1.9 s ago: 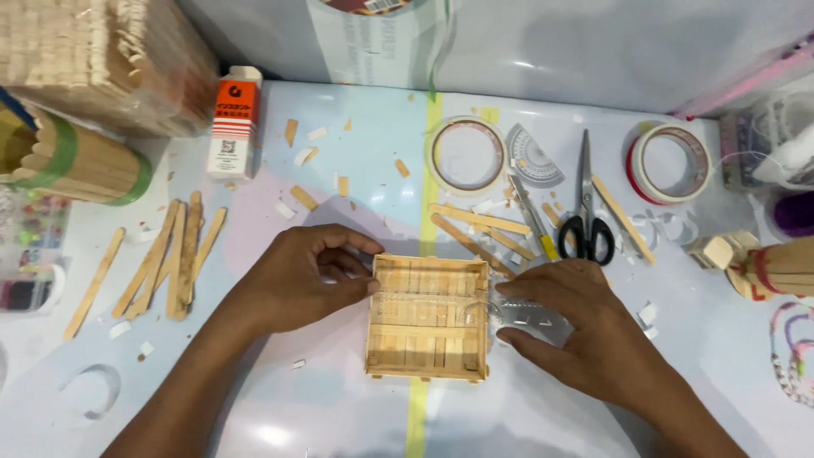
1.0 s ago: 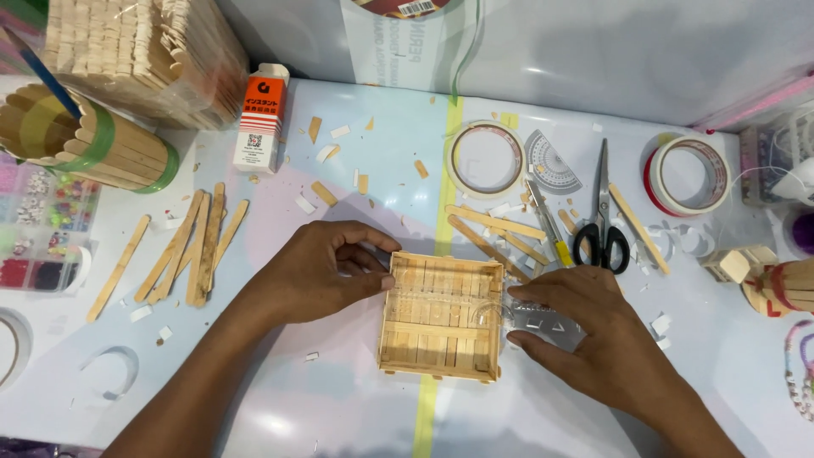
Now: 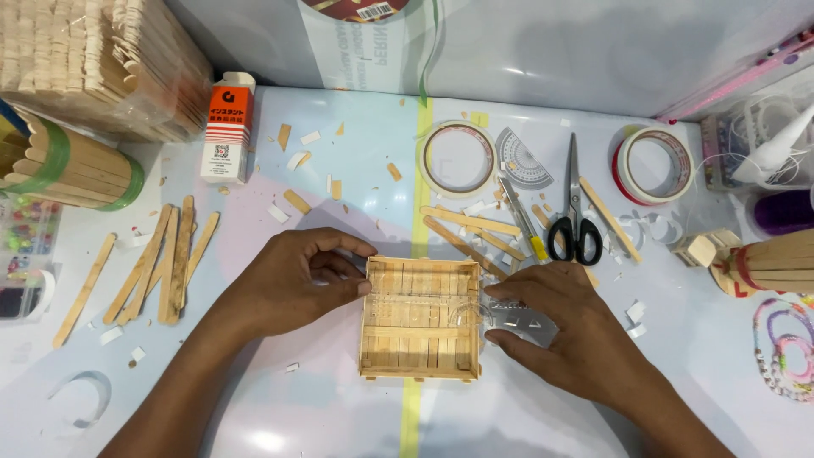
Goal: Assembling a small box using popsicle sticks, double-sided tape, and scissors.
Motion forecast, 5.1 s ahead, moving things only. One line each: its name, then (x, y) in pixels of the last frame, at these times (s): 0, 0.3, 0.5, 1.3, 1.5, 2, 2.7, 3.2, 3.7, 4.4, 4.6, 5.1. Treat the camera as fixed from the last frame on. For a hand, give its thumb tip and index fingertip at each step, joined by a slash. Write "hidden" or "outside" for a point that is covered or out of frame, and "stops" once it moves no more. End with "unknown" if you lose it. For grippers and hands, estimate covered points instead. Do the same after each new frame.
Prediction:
clear plastic ruler: (463, 313) (462, 314) (462, 312) (462, 307) (461, 292) (462, 289) (464, 294) (463, 292) (462, 290) (455, 291) stops
left hand: (368, 286)/(375, 259) (368, 286)/(375, 259) (368, 286)/(375, 258) (361, 272)/(377, 253) (357, 281)/(380, 250) (366, 280)/(383, 253) (370, 307)/(383, 252) (366, 300)/(380, 248) (362, 282)/(375, 245) (358, 279)/(378, 273) (360, 279)/(378, 275) (364, 284)/(376, 277)
right hand: (492, 339)/(488, 291) (491, 336)/(487, 291) (492, 337)/(488, 290) (502, 327)/(484, 286) (512, 312)/(484, 286) (512, 303)/(482, 284) (514, 306)/(484, 296) (512, 303)/(492, 303) (512, 304)/(487, 297) (510, 296)/(486, 305) (509, 297)/(484, 307) (512, 304)/(481, 290)

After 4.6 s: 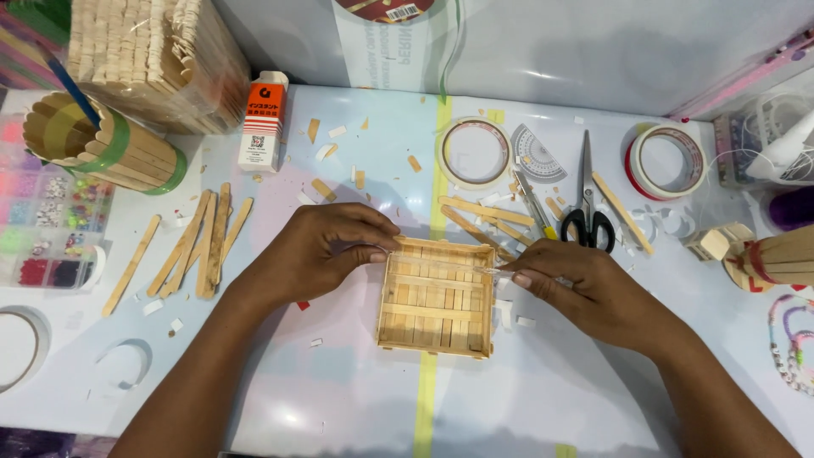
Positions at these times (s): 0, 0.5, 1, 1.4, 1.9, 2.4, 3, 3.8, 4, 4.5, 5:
left hand: (381, 254)/(398, 249) (385, 260)/(396, 254) (386, 261)/(397, 257) (394, 269)/(398, 259) (385, 266)/(399, 262) stops
right hand: (521, 271)/(497, 282) (524, 278)/(494, 268) (524, 279)/(506, 282) (523, 277)/(495, 272) (521, 270)/(499, 278) (520, 267)/(501, 278) (521, 269)/(503, 276) (513, 273)/(504, 264) (510, 274)/(501, 263) (510, 274)/(510, 265) (507, 274)/(508, 266)

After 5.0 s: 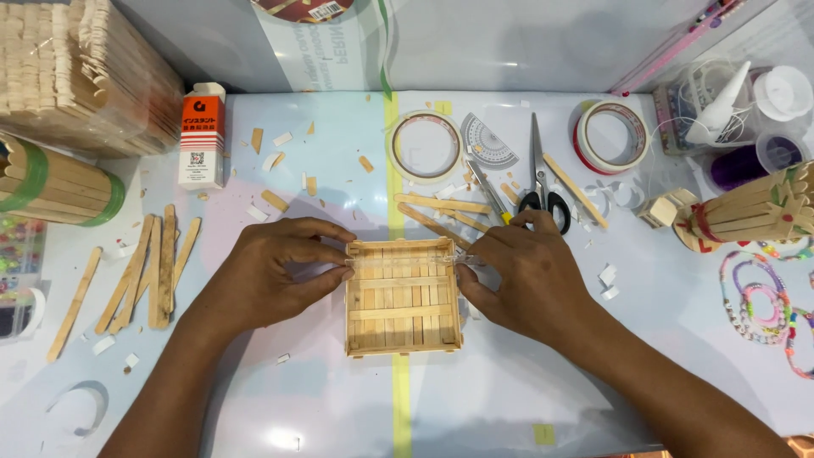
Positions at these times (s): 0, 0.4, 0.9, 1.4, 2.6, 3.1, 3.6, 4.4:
square popsicle-stick box: (403, 296) (402, 300) (399, 301) (402, 302) (296, 219) stops
clear plastic ruler: (432, 257) (435, 248) (435, 246) (442, 239) (419, 252) (500, 207) (525, 204) (504, 213)
wooden popsicle stick: (123, 274) (123, 274) (123, 274) (123, 274) (123, 274) (128, 266) (133, 259) (104, 264)
left hand: (340, 273)/(353, 265) (337, 273)/(350, 264) (337, 274)/(349, 267) (353, 267)/(357, 242) (406, 289)/(394, 291) (149, 241)/(153, 240) (119, 295)/(121, 287) (62, 316)/(89, 274)
right hand: (466, 266)/(467, 258) (482, 264)/(483, 260) (483, 272)/(483, 269) (478, 268)/(480, 271) (436, 276)/(450, 286) (503, 243)/(508, 251) (514, 233)/(521, 248) (504, 243)/(501, 252)

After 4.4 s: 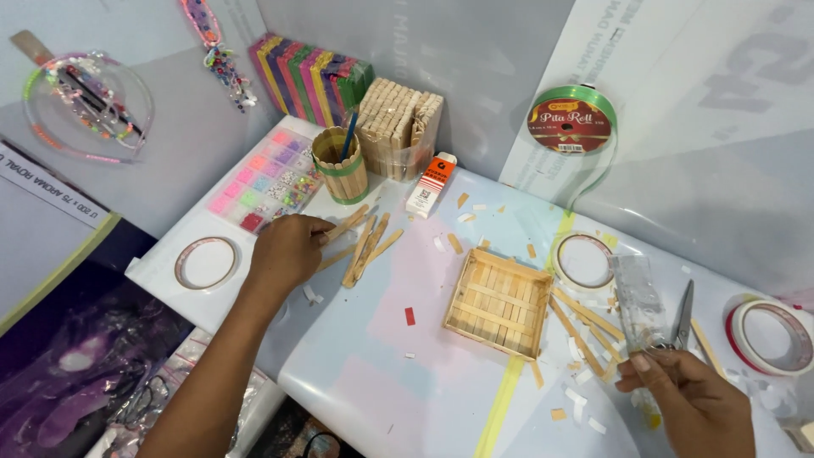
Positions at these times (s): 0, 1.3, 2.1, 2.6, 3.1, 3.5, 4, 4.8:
clear plastic ruler: (649, 333) (522, 316) (509, 344) (506, 339) (508, 342) (517, 339) stops
wooden popsicle stick: (342, 226) (514, 316) (510, 317) (505, 312) (505, 320) (511, 317) (514, 313) (512, 310)
left hand: (310, 243)/(332, 228) (506, 296)/(507, 304) (506, 309)/(519, 280) (503, 303)/(507, 288) (478, 283)/(502, 295) (478, 286)/(497, 289) (481, 283)/(501, 282) (476, 281)/(490, 275)
right hand: (640, 357)/(631, 365) (546, 343)/(542, 303) (534, 364)/(523, 358) (534, 363)/(525, 347) (543, 363)/(530, 355) (551, 360)/(540, 351) (552, 355)/(542, 342) (549, 355)/(539, 338)

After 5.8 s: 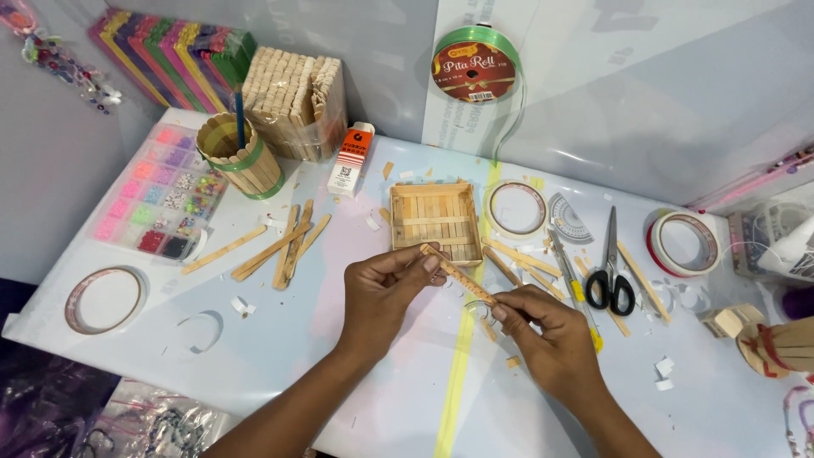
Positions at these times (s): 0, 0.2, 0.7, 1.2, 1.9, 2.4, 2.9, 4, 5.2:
clear plastic ruler: (464, 298) (460, 305) (449, 324) (446, 328) (449, 327) (440, 331) (429, 347) (416, 380) (413, 382)
wooden popsicle stick: (457, 274) (453, 276) (443, 284) (439, 285) (443, 284) (442, 289) (445, 311) (458, 353) (456, 356)
black-handled scissors: (610, 268) (610, 268) (610, 268) (610, 268) (610, 268) (610, 268) (610, 268) (534, 347) (523, 340)
left hand: (434, 263)/(438, 249) (433, 262)/(432, 244) (427, 258)/(427, 245) (430, 258)/(426, 246) (430, 257)/(428, 246) (435, 262)/(437, 252) (450, 281)/(449, 277) (488, 332)/(487, 328) (487, 335)/(491, 324)
right hand: (497, 313)/(487, 299) (490, 321)/(481, 304) (466, 334)/(459, 322) (460, 344)/(453, 331) (465, 340)/(456, 328) (458, 344)/(450, 327) (537, 294)/(540, 269) (548, 401)/(531, 353) (536, 391)/(518, 347)

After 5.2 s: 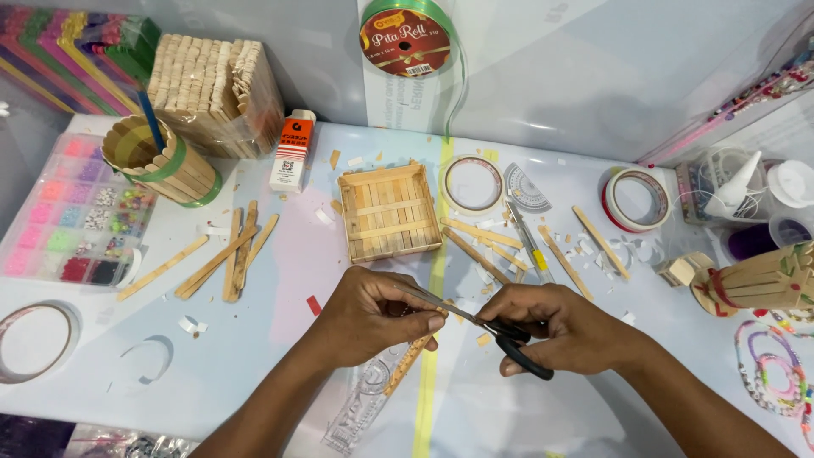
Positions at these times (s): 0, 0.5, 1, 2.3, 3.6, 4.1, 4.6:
clear plastic ruler: (371, 384) (375, 384) (385, 365) (374, 304) (368, 299) (397, 321) (309, 364)
wooden popsicle stick: (413, 350) (416, 353) (412, 324) (367, 261) (358, 255) (399, 261) (456, 226)
black-handled scissors: (481, 323) (484, 323) (550, 249) (560, 258) (560, 258) (560, 258) hidden
left hand: (443, 324)/(447, 312) (443, 323)/(443, 321) (426, 290)/(429, 284) (346, 230)/(351, 225) (333, 222)/(339, 217) (354, 246)/(369, 246) (325, 276)/(328, 254)
right hand: (499, 371)/(477, 329) (498, 356)/(476, 326) (560, 278)/(558, 243) (396, 321)/(389, 314) (391, 318)/(382, 303) (418, 310)/(416, 309) (485, 233)/(476, 224)

